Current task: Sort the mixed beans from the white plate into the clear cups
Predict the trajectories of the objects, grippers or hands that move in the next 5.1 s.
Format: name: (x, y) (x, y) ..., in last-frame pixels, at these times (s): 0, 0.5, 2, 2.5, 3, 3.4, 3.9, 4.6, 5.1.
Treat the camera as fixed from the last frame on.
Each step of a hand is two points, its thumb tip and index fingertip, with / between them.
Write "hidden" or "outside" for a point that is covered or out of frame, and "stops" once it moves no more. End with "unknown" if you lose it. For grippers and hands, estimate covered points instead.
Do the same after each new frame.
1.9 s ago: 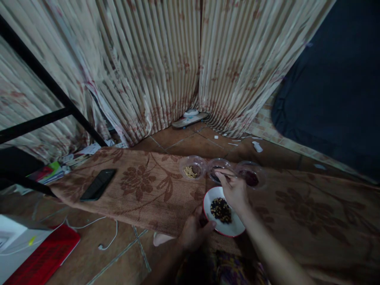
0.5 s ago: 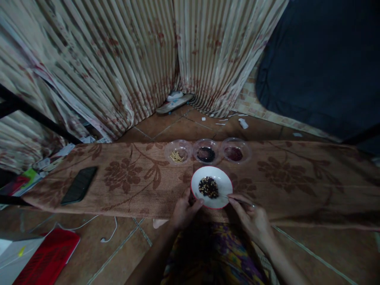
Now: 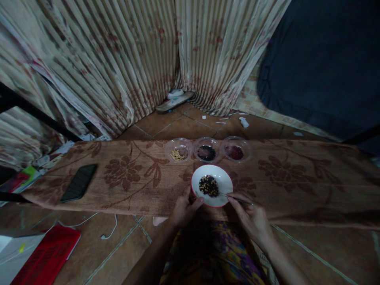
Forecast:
thin metal chopsticks: (236, 199) (235, 199) (237, 197) (261, 157) (257, 169) (240, 194) (236, 197) stops
right hand: (231, 200)/(226, 197) (230, 200)/(225, 196) (235, 197)/(232, 194) (258, 155)/(255, 157) (253, 168)/(250, 168) (237, 196)/(235, 193) (232, 199)/(228, 195) stops

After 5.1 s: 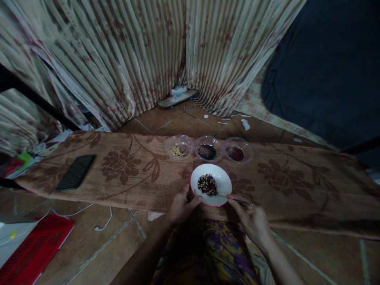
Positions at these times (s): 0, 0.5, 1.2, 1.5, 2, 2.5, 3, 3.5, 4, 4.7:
thin metal chopsticks: (235, 199) (243, 190) (255, 177) (240, 196) (235, 196) (235, 197) (240, 194) (264, 156) (238, 182) (233, 195)

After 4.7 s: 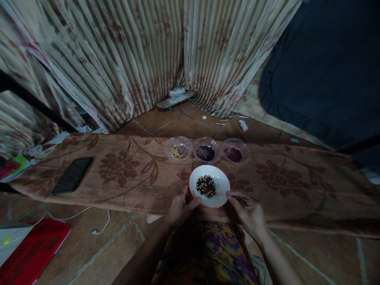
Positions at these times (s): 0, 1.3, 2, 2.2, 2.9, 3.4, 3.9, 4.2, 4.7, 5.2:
thin metal chopsticks: (232, 196) (232, 196) (243, 189) (266, 167) (234, 192) (231, 196) (231, 197) (230, 197) (214, 194) (227, 188)
right hand: (229, 197)/(226, 195) (228, 196)/(225, 197) (239, 188)/(237, 187) (257, 165)/(255, 166) (230, 191)/(228, 190) (228, 197)/(224, 197) (228, 197)/(224, 197) (227, 197)/(225, 197) (210, 194)/(205, 193) (223, 188)/(220, 187)

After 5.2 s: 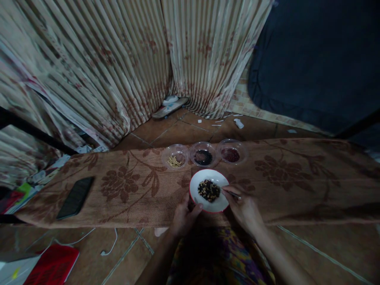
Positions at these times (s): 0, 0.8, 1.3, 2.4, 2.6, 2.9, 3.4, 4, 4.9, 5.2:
thin metal chopsticks: (227, 191) (235, 195) (235, 197) (237, 197) (237, 196) (237, 196) (237, 196) (238, 190) (227, 168) (237, 189)
right hand: (224, 191)/(220, 190) (232, 195)/(228, 193) (233, 198)/(229, 197) (235, 198)/(230, 195) (235, 197)/(231, 194) (234, 197)/(230, 195) (235, 198)/(231, 195) (234, 188)/(231, 189) (221, 167)/(220, 167) (235, 190)/(233, 188)

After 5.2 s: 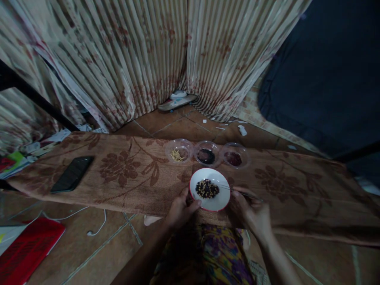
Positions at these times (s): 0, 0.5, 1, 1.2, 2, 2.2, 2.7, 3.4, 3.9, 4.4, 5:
thin metal chopsticks: (237, 192) (239, 199) (236, 200) stops
right hand: (236, 192)/(234, 190) (236, 201)/(233, 197) (233, 200)/(230, 198) stops

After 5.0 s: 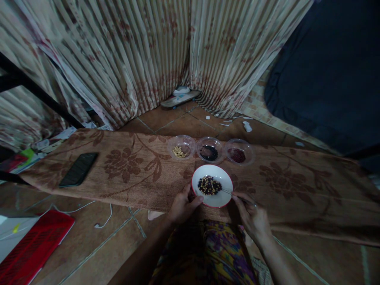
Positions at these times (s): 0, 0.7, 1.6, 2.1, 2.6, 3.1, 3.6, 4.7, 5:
thin metal chopsticks: (238, 197) (238, 198) (251, 192) (270, 162) (252, 193) (242, 197) (238, 195) stops
right hand: (235, 198)/(231, 195) (236, 198)/(230, 196) (245, 192)/(242, 190) (264, 159)/(260, 160) (246, 190)/(243, 188) (238, 197)/(233, 193) stops

